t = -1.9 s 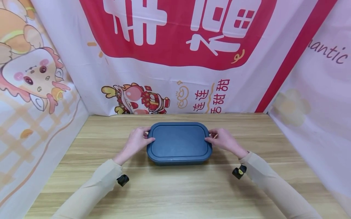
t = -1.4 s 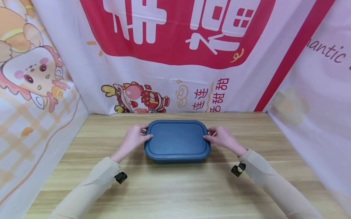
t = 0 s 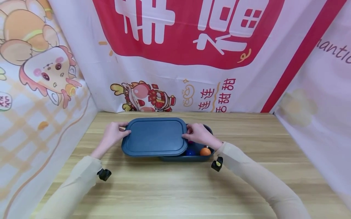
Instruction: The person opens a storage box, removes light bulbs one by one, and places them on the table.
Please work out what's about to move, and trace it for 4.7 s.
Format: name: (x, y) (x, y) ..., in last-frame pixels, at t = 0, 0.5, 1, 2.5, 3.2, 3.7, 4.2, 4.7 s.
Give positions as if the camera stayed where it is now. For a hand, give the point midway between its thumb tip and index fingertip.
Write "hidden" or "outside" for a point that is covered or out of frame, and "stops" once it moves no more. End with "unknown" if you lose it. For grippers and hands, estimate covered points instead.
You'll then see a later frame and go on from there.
dark blue box lid: (155, 136) (145, 136) (134, 136) (110, 144) (112, 148) stops
left hand: (127, 127) (118, 127) (108, 127) (85, 135) (88, 138) (89, 138) stops
right hand: (182, 136) (172, 135) (161, 135) (137, 144) (138, 148) stops

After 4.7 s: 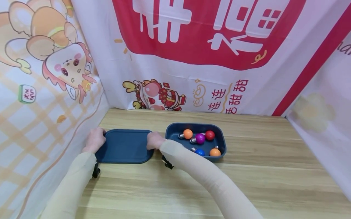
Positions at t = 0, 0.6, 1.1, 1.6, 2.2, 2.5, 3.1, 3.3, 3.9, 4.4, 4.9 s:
left hand: (102, 135) (110, 128) (124, 126) (144, 128) (160, 133) (164, 134) (167, 138) stops
right hand: (148, 146) (143, 138) (151, 132) (165, 132) (184, 133) (192, 133) (198, 136) (199, 136) (198, 137) (197, 140) (195, 141)

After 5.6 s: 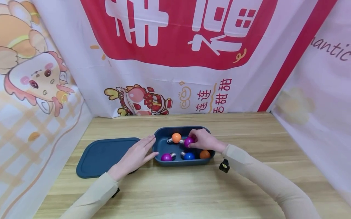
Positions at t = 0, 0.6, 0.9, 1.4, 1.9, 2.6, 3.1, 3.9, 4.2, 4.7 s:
purple light bulb: (189, 142) (195, 137) (199, 135) (208, 131) (216, 128) (226, 131) (229, 136) (230, 138) stops
right hand: (186, 142) (192, 137) (196, 135) (205, 130) (214, 128) (223, 132) (227, 136) (228, 138) stops

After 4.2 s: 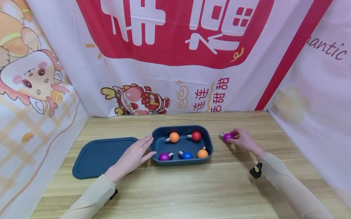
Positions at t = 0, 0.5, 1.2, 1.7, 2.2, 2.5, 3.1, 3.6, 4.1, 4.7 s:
right hand: (226, 137) (226, 137) (226, 137) (227, 135) (228, 134) (228, 134) (227, 135) (228, 135) (229, 133) (222, 129)

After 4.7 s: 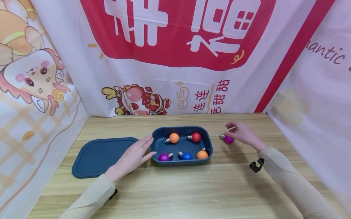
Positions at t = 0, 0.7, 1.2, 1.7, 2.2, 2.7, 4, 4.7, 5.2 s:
red light bulb: (195, 137) (195, 137) (195, 137) (195, 138) (193, 138) (190, 139) (188, 141) (193, 134) (205, 128)
right hand: (222, 130) (204, 130) (195, 132) (192, 134) (191, 136) (188, 139) (185, 141) (191, 135) (202, 128)

